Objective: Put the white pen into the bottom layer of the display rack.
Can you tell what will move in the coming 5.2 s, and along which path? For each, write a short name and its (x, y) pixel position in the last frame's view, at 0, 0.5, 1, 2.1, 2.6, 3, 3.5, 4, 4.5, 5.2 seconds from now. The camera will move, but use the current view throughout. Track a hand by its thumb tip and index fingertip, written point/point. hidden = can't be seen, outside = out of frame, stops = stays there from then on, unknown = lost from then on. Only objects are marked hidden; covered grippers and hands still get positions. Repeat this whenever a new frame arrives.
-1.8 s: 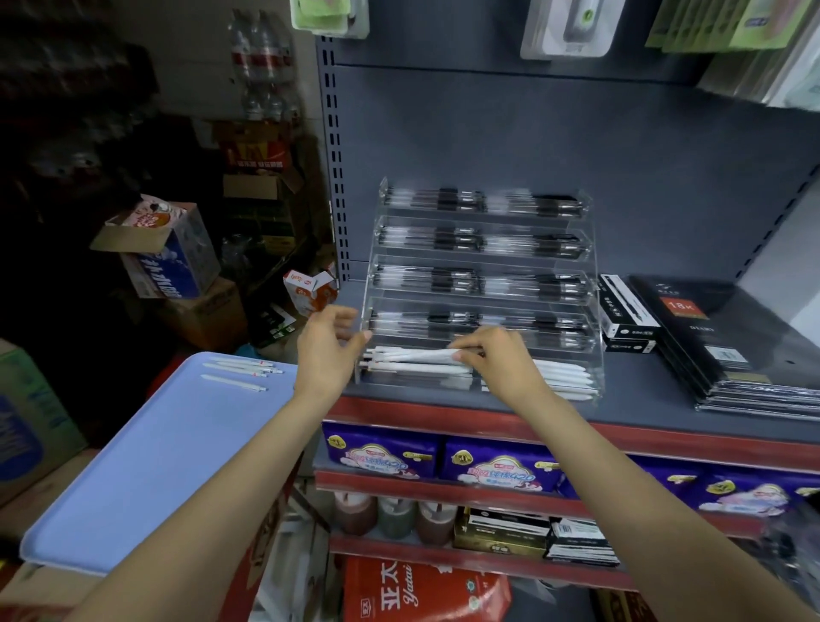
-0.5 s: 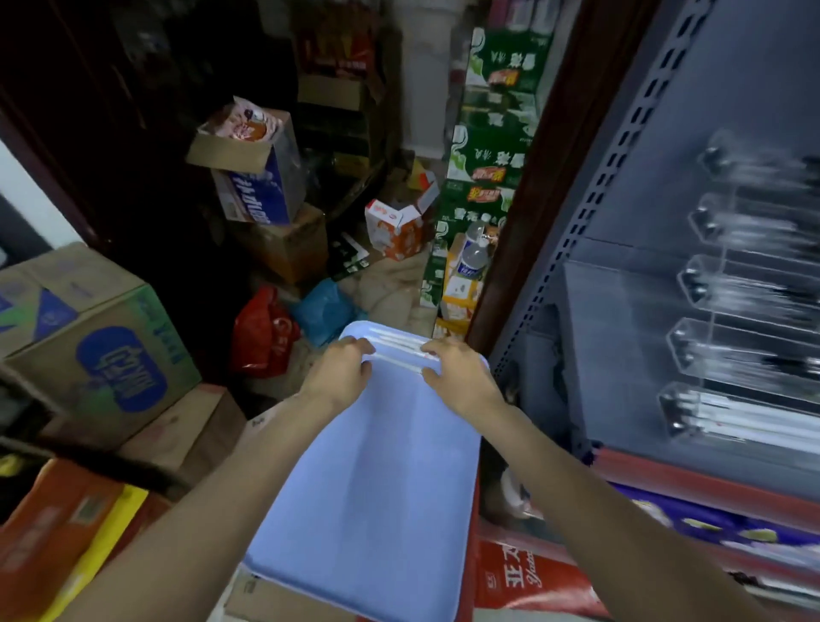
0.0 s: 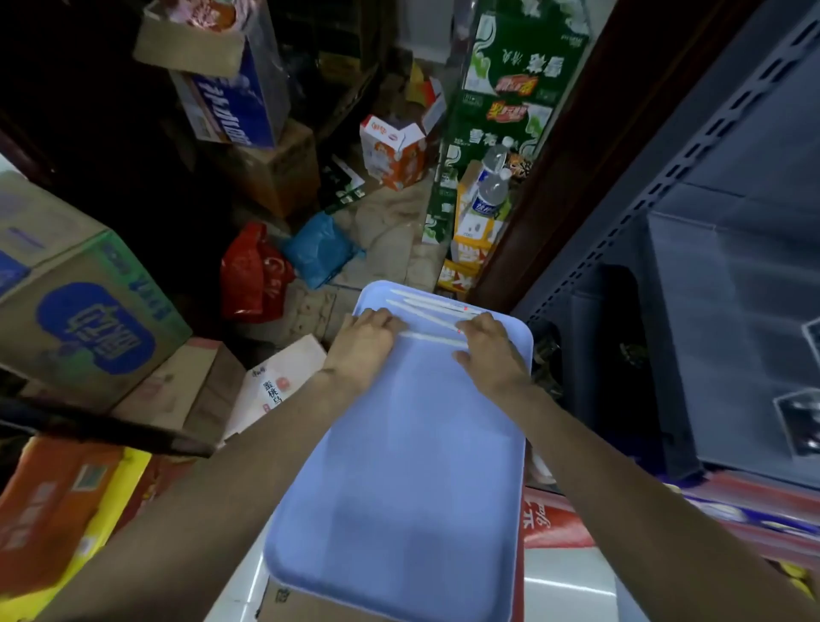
white pen: (432, 339) (426, 356) (450, 353) outside outside outside outside outside stops
white pen: (428, 315) (437, 342) (453, 345) outside outside outside outside outside outside outside
left hand: (382, 331)/(400, 310) (407, 350)/(399, 341) (398, 344)/(409, 342) outside outside outside outside outside outside outside
right hand: (454, 346)/(460, 316) (459, 364)/(463, 356) (485, 355)/(479, 357) outside outside outside outside outside outside outside

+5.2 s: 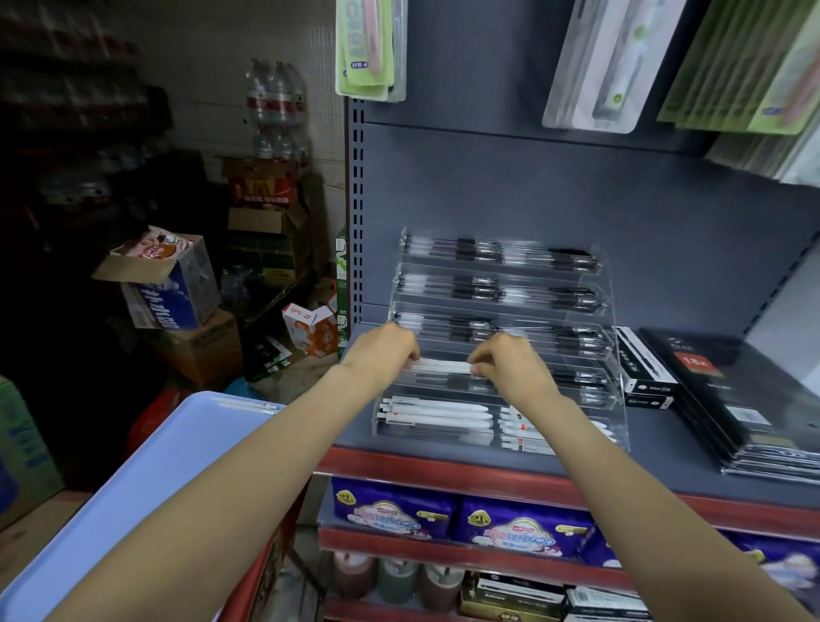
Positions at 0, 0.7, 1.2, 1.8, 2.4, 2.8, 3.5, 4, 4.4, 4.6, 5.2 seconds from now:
white pen: (251, 410) (251, 410) (251, 410) (250, 420) (233, 456) (220, 375) (456, 326) (547, 364) (558, 375) (559, 375) (551, 382)
white pen: (249, 404) (249, 404) (249, 404) (250, 414) (233, 450) (234, 371) (501, 312) (604, 326) (596, 333) (586, 343) (542, 375)
left hand: (392, 359)/(413, 358) (253, 359)/(262, 351) (185, 409)/(204, 388) (218, 412)/(237, 398) (209, 453)/(210, 454) (218, 391)/(204, 402) (441, 327)/(437, 325) (509, 356)/(513, 356) (518, 360)/(519, 359) (515, 361)/(519, 354) (511, 368)/(516, 362)
right hand: (475, 365)/(470, 361) (277, 345)/(271, 338) (235, 416)/(254, 388) (260, 427)/(273, 413) (254, 449)/(251, 447) (224, 372)/(224, 380) (496, 320)/(487, 311) (604, 336)/(599, 329) (599, 343)/(594, 330) (592, 352)/(590, 343) (559, 375)/(549, 370)

